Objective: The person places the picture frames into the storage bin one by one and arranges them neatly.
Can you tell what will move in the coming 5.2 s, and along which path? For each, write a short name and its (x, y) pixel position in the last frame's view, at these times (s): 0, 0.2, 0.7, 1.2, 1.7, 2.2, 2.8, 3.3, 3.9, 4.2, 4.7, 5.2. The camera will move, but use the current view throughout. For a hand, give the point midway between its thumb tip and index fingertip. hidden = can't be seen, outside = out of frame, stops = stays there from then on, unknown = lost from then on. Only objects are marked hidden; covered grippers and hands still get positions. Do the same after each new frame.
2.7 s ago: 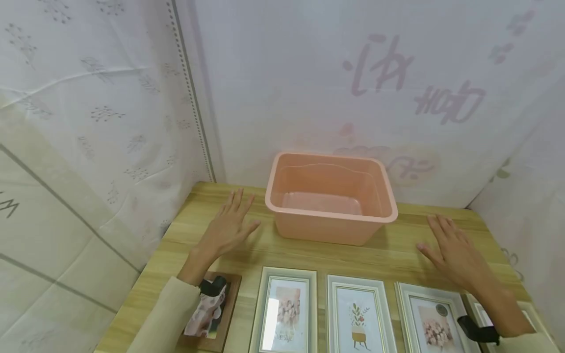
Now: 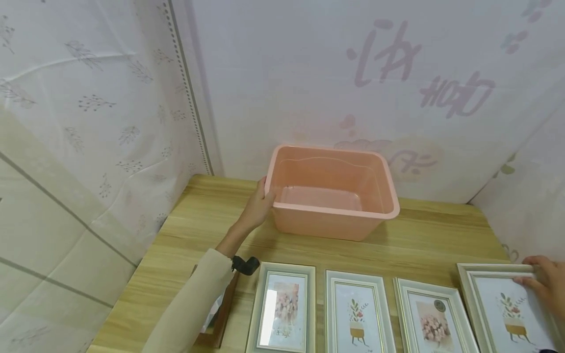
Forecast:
cream picture frame with plant print: hidden (509, 301) (495, 261) (488, 260) (470, 217) (459, 180) (411, 163) (393, 174) (379, 185) (371, 194) stops
left hand: (267, 181) (267, 182) (269, 185) (270, 189) (269, 188) (269, 190) stops

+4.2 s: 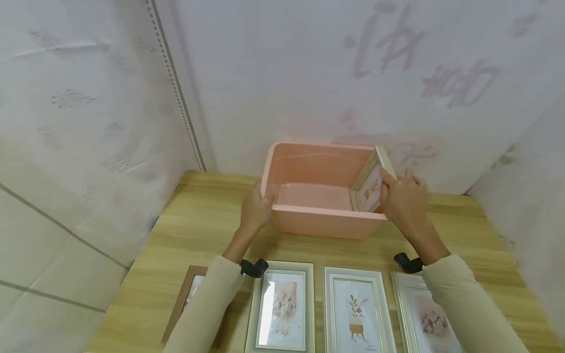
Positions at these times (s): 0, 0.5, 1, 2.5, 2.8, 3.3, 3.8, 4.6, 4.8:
cream picture frame with plant print: (371, 187) (386, 194) (384, 192) (369, 192) stops
white picture frame with pink bouquet print: (430, 318) (430, 318) (430, 318) (430, 318) (434, 318) (437, 311) (444, 284) (432, 276) (431, 277)
right hand: (379, 172) (377, 179) (382, 181) (426, 274) (430, 289) (434, 281) (457, 250) (441, 245) (441, 249)

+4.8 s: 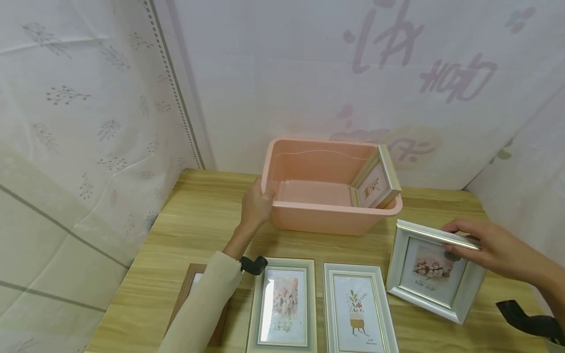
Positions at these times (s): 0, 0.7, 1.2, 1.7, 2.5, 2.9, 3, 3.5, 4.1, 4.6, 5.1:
white picture frame with pink bouquet print: (433, 271) (436, 216) (427, 171) (411, 143) (376, 160) (370, 167) (367, 170) (361, 176) (352, 181) (352, 180) (360, 182)
right hand: (441, 244) (467, 188) (468, 138) (451, 114) (396, 135) (384, 147) (382, 149) (369, 158) (354, 172) (354, 170) (363, 173)

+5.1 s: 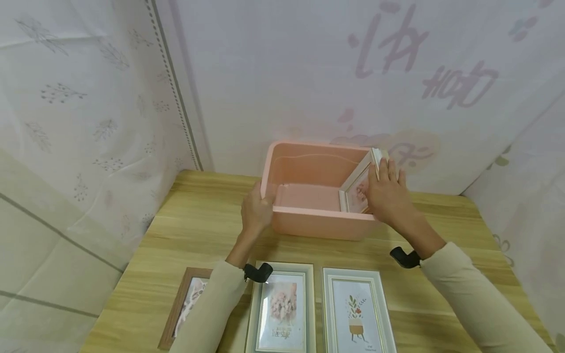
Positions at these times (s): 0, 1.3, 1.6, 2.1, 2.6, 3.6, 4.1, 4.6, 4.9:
white picture frame with plant print: (356, 316) (356, 316) (356, 316) (354, 319) (356, 316) (366, 274) (365, 269) (377, 232) (378, 218)
right hand: (364, 177) (351, 256) (354, 264) (353, 279) (357, 279) (377, 255) (375, 245) (396, 214) (406, 199)

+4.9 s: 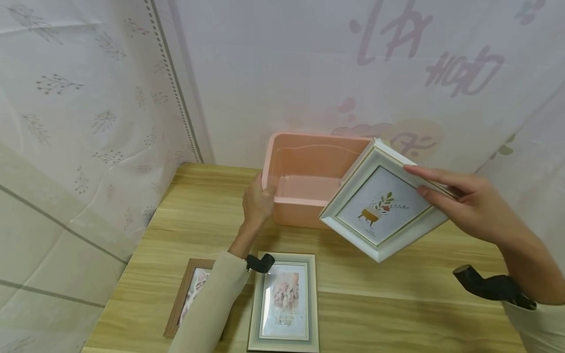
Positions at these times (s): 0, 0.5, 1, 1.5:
white picture frame with plant print: (381, 203) (387, 183) (384, 156) hidden
right hand: (409, 185) (421, 163) (416, 135) unknown

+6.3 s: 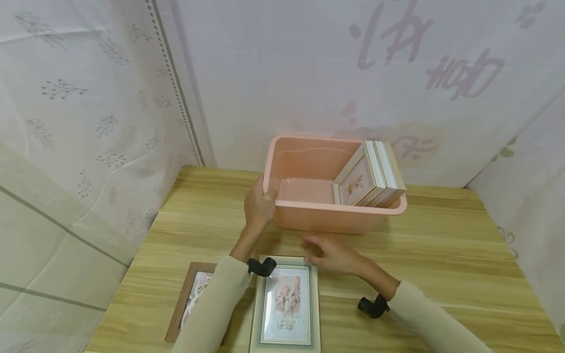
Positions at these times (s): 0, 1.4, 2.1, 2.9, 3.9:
champagne picture frame with pink bouquet print: (286, 305) (308, 285) (327, 269) (345, 214) (364, 153)
right hand: (297, 252) (316, 250) (324, 238) (355, 186) (389, 123)

